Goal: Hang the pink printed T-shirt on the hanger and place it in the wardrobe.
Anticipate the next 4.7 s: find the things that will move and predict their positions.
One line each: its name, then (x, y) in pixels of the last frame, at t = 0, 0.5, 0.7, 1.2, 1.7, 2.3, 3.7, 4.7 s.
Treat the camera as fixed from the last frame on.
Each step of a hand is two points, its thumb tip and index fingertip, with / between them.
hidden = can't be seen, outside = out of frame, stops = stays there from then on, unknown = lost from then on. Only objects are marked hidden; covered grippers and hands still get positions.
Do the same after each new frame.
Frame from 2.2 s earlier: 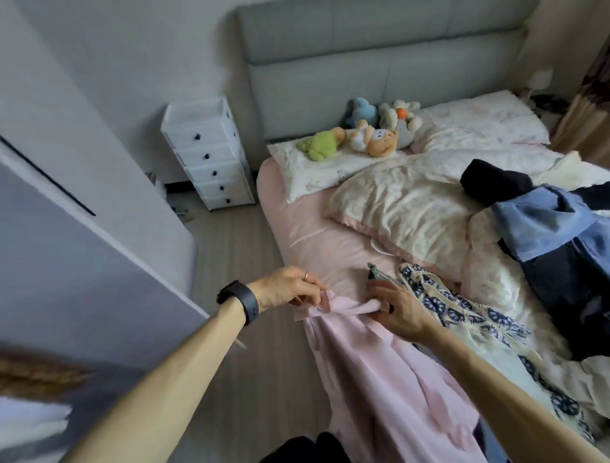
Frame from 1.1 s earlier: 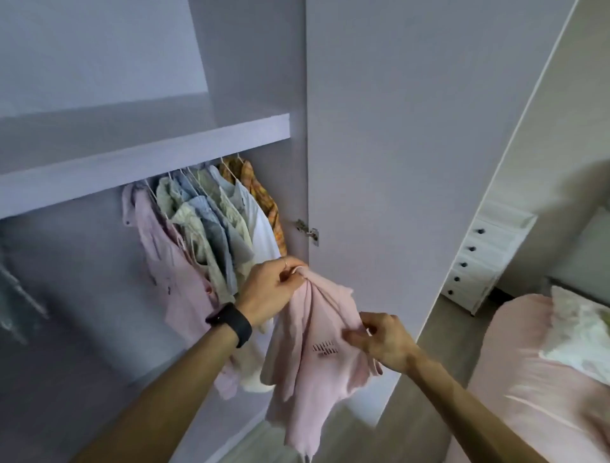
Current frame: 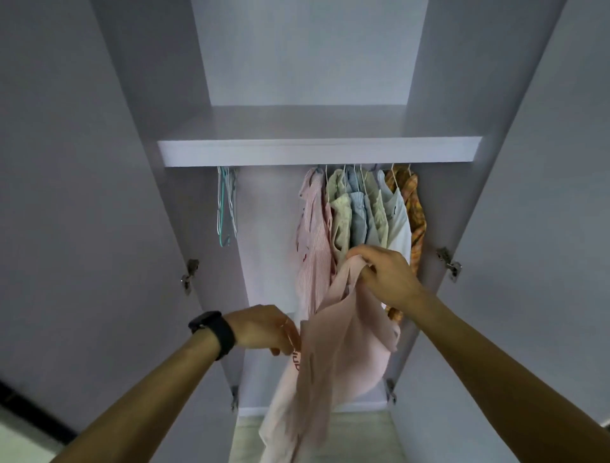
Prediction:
pink printed T-shirt: (329, 353) (340, 330) (340, 333) (302, 315) (294, 312) (288, 305) (182, 301) (195, 323)
white wire hanger: hidden hidden hidden hidden hidden hidden (230, 199) (281, 213)
left hand: (294, 349)/(302, 350) (352, 254)/(354, 251) (360, 251)/(345, 247) (296, 213)/(285, 205) (246, 247)/(247, 248) (283, 234)/(282, 217) (151, 237)/(152, 224) (179, 247)/(189, 238)
right hand: (363, 266)/(348, 259) (368, 252)/(345, 241) (381, 252)/(365, 232) (351, 296)/(347, 304) (342, 242)/(346, 250) (314, 241)/(314, 241) (225, 220)/(239, 222) (304, 234)/(306, 258)

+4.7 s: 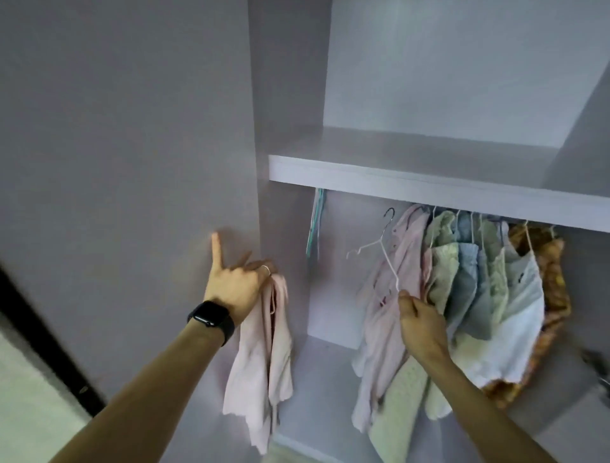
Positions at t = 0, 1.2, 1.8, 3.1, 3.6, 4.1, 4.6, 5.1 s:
pink printed T-shirt: (259, 358) outside outside outside outside outside outside (419, 457)
white wire hanger: (379, 258) (502, 462) (458, 409) (502, 422) (496, 417) (547, 424) (569, 460) outside
left hand: (264, 270)/(275, 262) (412, 415)/(426, 403) (437, 385)/(440, 370) (363, 412)/(345, 411) (371, 424)/(351, 422) outside/(406, 461) (446, 363)/(439, 370) (461, 315)/(456, 327)
right hand: (402, 291)/(399, 320) (517, 391)/(489, 410) (445, 400)/(444, 398) (490, 404)/(489, 414) (482, 404)/(488, 421) (545, 405)/(545, 416) (557, 420)/(545, 434) outside

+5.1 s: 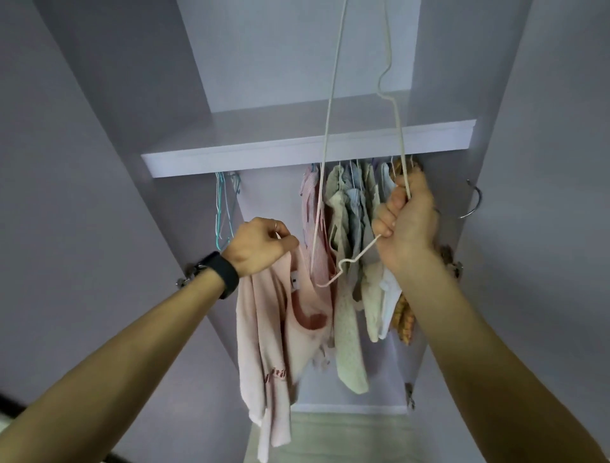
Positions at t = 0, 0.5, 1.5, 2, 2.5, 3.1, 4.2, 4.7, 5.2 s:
pink printed T-shirt: (276, 344) (283, 342) (295, 313) (291, 319) (329, 334) (308, 332) (275, 346) (287, 343) (293, 347)
white wire hanger: (367, 172) (368, 149) (324, 213) (336, 254) (323, 249) (315, 240) (265, 265) (260, 265) (268, 270)
left hand: (295, 239)/(292, 248) (276, 235)/(275, 239) (278, 195)/(280, 206) (226, 201)/(224, 209) (271, 230)/(262, 243) (274, 256)/(267, 254) (269, 230)/(270, 246) (264, 231)/(266, 246) (272, 235)/(269, 252)
right hand: (398, 180)/(398, 190) (401, 154)/(403, 172) (352, 210)/(348, 219) (350, 243)/(361, 263) (314, 225)/(336, 237) (314, 215)/(331, 231) (332, 253)/(350, 273) (348, 270)/(350, 277) (357, 256)/(354, 264)

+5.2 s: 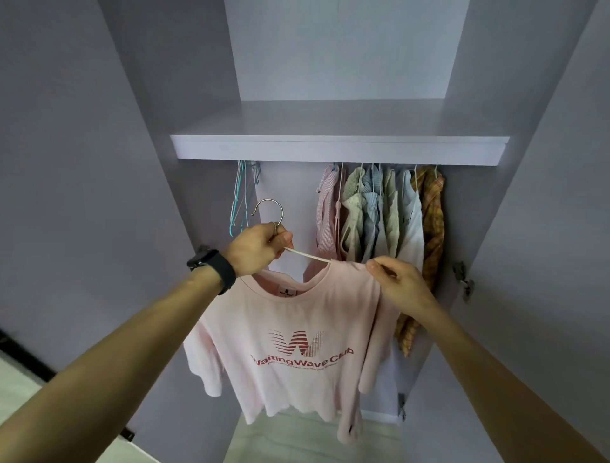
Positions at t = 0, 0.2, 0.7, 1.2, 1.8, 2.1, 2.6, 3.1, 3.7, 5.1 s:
pink printed T-shirt: (294, 344) (296, 336) (296, 345) (290, 347) (274, 359) (267, 358) (294, 310) (297, 265) (292, 239) (312, 279)
white wire hanger: (279, 265) (279, 267) (280, 269) (278, 277) (268, 286) (262, 269) (280, 229) (293, 214) (301, 177) hidden
left hand: (288, 231)/(283, 247) (285, 234)/(282, 249) (281, 233)/(283, 251) (281, 244)/(280, 260) (271, 256)/(270, 271) (263, 250)/(264, 251) (233, 188)/(229, 150) (246, 175)/(239, 147) (243, 172)/(237, 145) outside
right hand: (369, 263)/(365, 270) (380, 252)/(376, 262) (363, 292)/(368, 289) (357, 285)/(350, 281) (315, 296)/(317, 296) (296, 283)/(301, 288) (287, 246)/(292, 255) (299, 221)/(301, 230) (300, 199)/(307, 193) outside

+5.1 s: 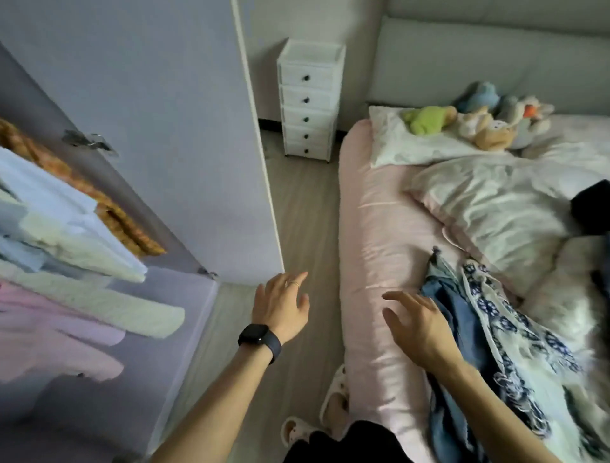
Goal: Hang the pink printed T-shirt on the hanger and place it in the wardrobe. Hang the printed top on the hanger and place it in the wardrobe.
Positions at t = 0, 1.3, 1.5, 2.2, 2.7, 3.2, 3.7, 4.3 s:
cream top with blue floral print: (519, 348) (535, 341) (542, 336) (559, 274) (374, 226) (90, 265) (26, 222) outside
left hand: (304, 292)/(305, 270) (454, 332)/(462, 320) (453, 330)/(450, 321) (483, 240)/(484, 242) (338, 188)/(343, 188) (16, 136)/(32, 141) outside outside
right hand: (385, 314)/(382, 300) (535, 353)/(547, 349) (525, 350)/(529, 349) (484, 277)/(480, 271) (345, 220)/(341, 212) (169, 181)/(189, 175) (92, 136)/(93, 119) (53, 156)/(20, 130)

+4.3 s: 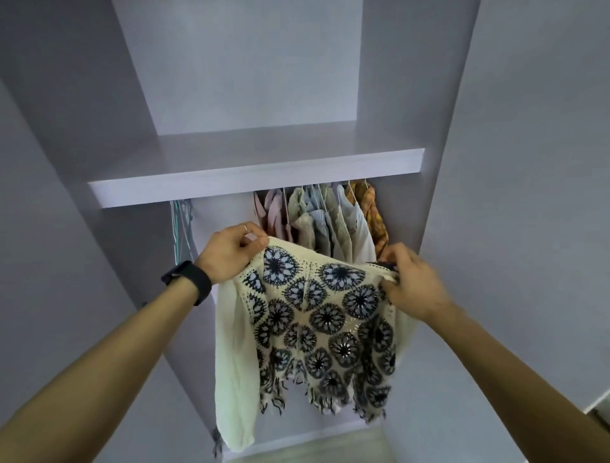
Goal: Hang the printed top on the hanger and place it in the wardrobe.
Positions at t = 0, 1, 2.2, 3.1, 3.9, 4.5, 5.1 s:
cream top with blue floral print: (310, 325) (298, 328) (270, 368) (200, 394) (136, 365) (124, 379) (143, 412)
light blue wire hanger: hidden hidden hidden hidden (185, 236) (182, 241) (224, 270)
left hand: (267, 238)/(267, 241) (243, 238)/(240, 246) (191, 309)/(187, 315) (180, 319)/(180, 323) (73, 320)/(64, 314) (85, 323)/(83, 291) (101, 335)/(122, 300)
right hand: (382, 281)/(383, 262) (359, 281)/(375, 283) (300, 295)/(310, 298) (199, 318)/(199, 312) (191, 266)/(202, 257) (198, 240)/(202, 249) (274, 291)/(273, 312)

